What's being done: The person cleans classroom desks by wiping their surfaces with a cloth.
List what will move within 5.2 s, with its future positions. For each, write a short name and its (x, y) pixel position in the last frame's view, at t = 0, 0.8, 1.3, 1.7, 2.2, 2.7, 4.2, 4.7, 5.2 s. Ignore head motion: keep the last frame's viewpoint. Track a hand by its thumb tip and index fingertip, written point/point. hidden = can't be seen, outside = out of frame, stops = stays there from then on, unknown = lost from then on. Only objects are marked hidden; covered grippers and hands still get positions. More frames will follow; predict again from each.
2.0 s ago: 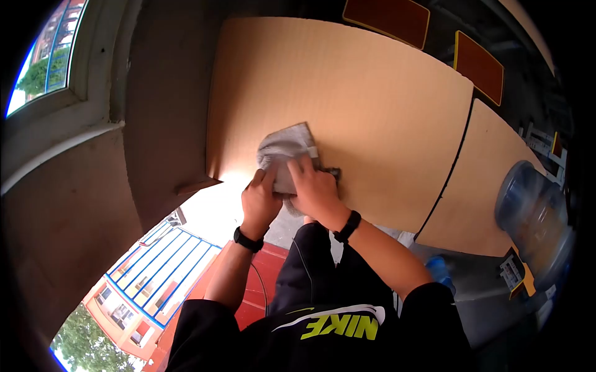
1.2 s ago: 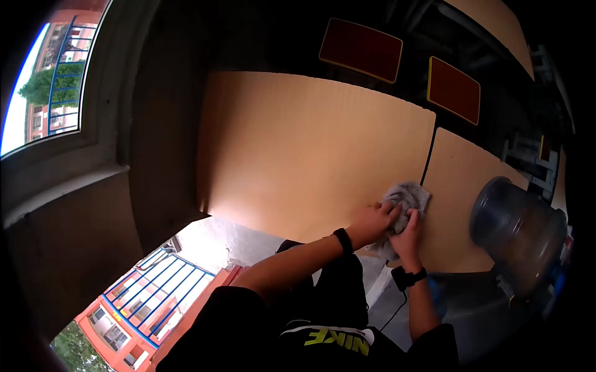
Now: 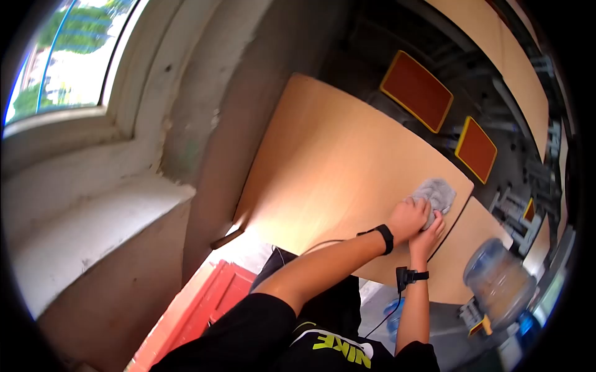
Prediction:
gray cleaning cloth: (432, 200) (309, 207) (383, 266) (324, 244) (293, 173) (289, 171) (360, 326) (318, 345) (350, 358)
left hand: (419, 212)/(424, 199) (303, 240)/(296, 217) (370, 285)/(374, 268) (313, 259)/(311, 242) (273, 177)/(278, 163) (271, 176)/(272, 158) (359, 317)/(375, 316) (397, 342)/(393, 334) (435, 323)/(428, 319)
right hand: (413, 215)/(436, 206) (313, 237)/(318, 219) (381, 284)/(388, 275) (324, 259)/(329, 248) (279, 190)/(283, 182) (274, 192)/(278, 179) (362, 332)/(370, 328) (319, 347)/(321, 342) (351, 359)/(355, 353)

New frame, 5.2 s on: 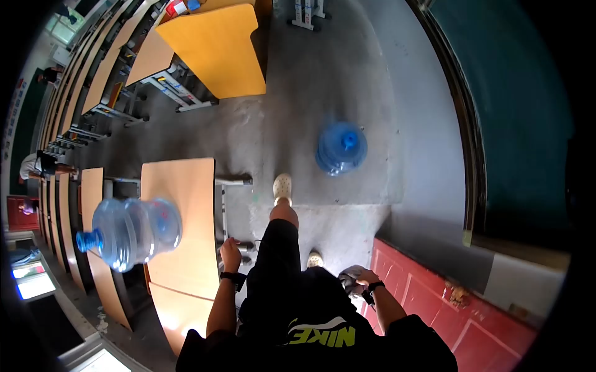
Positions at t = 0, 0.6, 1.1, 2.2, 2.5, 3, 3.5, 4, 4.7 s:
gray cleaning cloth: (352, 280) (380, 170) (376, 113) hidden hidden hidden hidden hidden outside
left hand: (232, 237)/(237, 243) (275, 19)/(270, 20) outside outside outside outside outside outside outside
right hand: (350, 283)/(343, 277) (383, 174)/(388, 168) (380, 112)/(377, 114) (385, 5)/(380, 8) (383, 2)/(382, 6) outside outside outside outside

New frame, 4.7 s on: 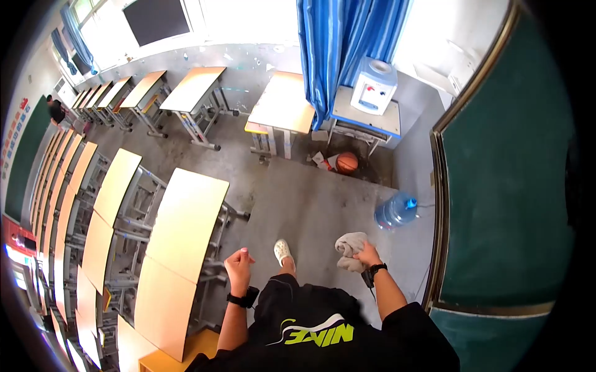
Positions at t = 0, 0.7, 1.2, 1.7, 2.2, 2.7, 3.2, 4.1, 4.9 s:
gray cleaning cloth: (351, 251) (333, 209) (262, 87) (223, 103) (167, 94) (139, 100) (131, 90) (137, 97) (128, 98)
left hand: (242, 249)/(249, 256) (208, 100)/(204, 95) (186, 80)/(190, 86) (156, 94)/(160, 97) (144, 86)/(145, 83) (125, 101)/(127, 103) (107, 99)/(108, 102) (113, 87)/(114, 85) (122, 102)/(124, 99)
right hand: (353, 256)/(360, 245) (330, 211)/(337, 215) (265, 85)/(271, 83) (225, 101)/(223, 104) (168, 92)/(169, 94) (139, 99)/(142, 98) (130, 89)/(134, 87) (137, 98)/(139, 96) (128, 103)/(129, 101)

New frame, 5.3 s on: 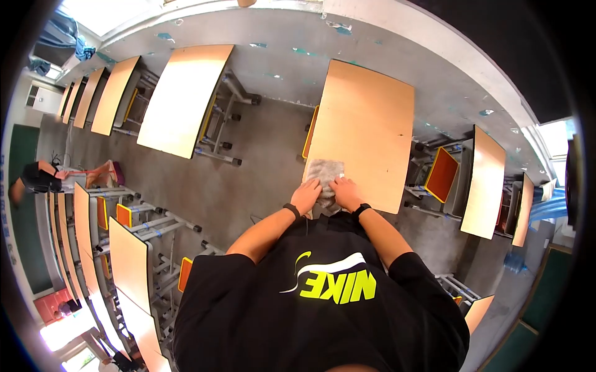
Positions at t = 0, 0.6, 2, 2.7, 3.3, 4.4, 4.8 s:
right hand: (337, 193)/(332, 185) (335, 200)/(331, 186) (332, 206)/(329, 187) (329, 208)/(327, 188) (329, 209)/(327, 189) (329, 213)/(329, 189) (330, 204)/(324, 184)

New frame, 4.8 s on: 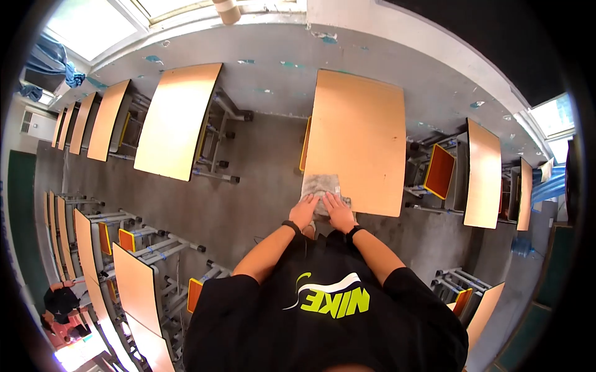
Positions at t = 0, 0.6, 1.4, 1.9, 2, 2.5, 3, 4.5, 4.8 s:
gray cleaning cloth: (322, 193) (322, 181) (326, 115) (328, 84) (328, 84) (330, 90) (336, 160) (345, 102) (346, 96)
left hand: (311, 211)/(317, 196) (316, 197)/(319, 180) (323, 121)/(324, 114) (322, 86)/(326, 77) (323, 83)/(327, 75) (325, 95)/(331, 84) (329, 183)/(334, 159) (340, 112)/(343, 92) (339, 108)/(344, 85)
right hand: (332, 215)/(324, 196) (329, 197)/(325, 182) (329, 121)/(329, 113) (332, 89)/(330, 79) (332, 89)/(330, 78) (333, 100)/(334, 85) (338, 184)/(338, 161) (343, 120)/(347, 91) (345, 112)/(348, 83)

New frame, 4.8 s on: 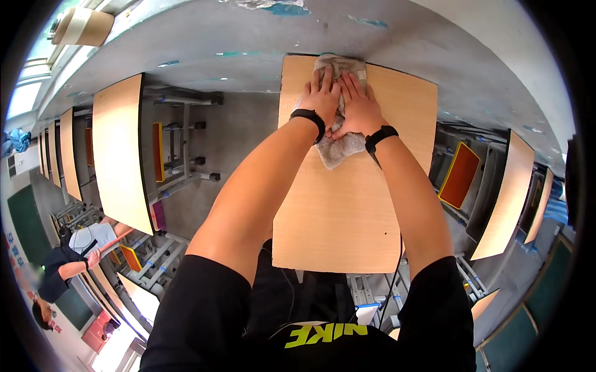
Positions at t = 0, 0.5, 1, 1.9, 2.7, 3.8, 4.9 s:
gray cleaning cloth: (338, 104) (340, 100) (339, 162) (343, 243) (358, 117) (359, 144) (372, 245)
left hand: (326, 127)/(334, 82) (327, 119)/(336, 72) (328, 191)/(338, 145) (329, 268)/(339, 247) (353, 144)/(357, 96) (356, 173)/(359, 127) (355, 272)/(369, 252)
right hand: (336, 137)/(342, 78) (339, 126)/(343, 70) (334, 197)/(344, 145) (337, 273)/(344, 246) (365, 152)/(364, 94) (364, 181)/(365, 125) (370, 271)/(376, 252)

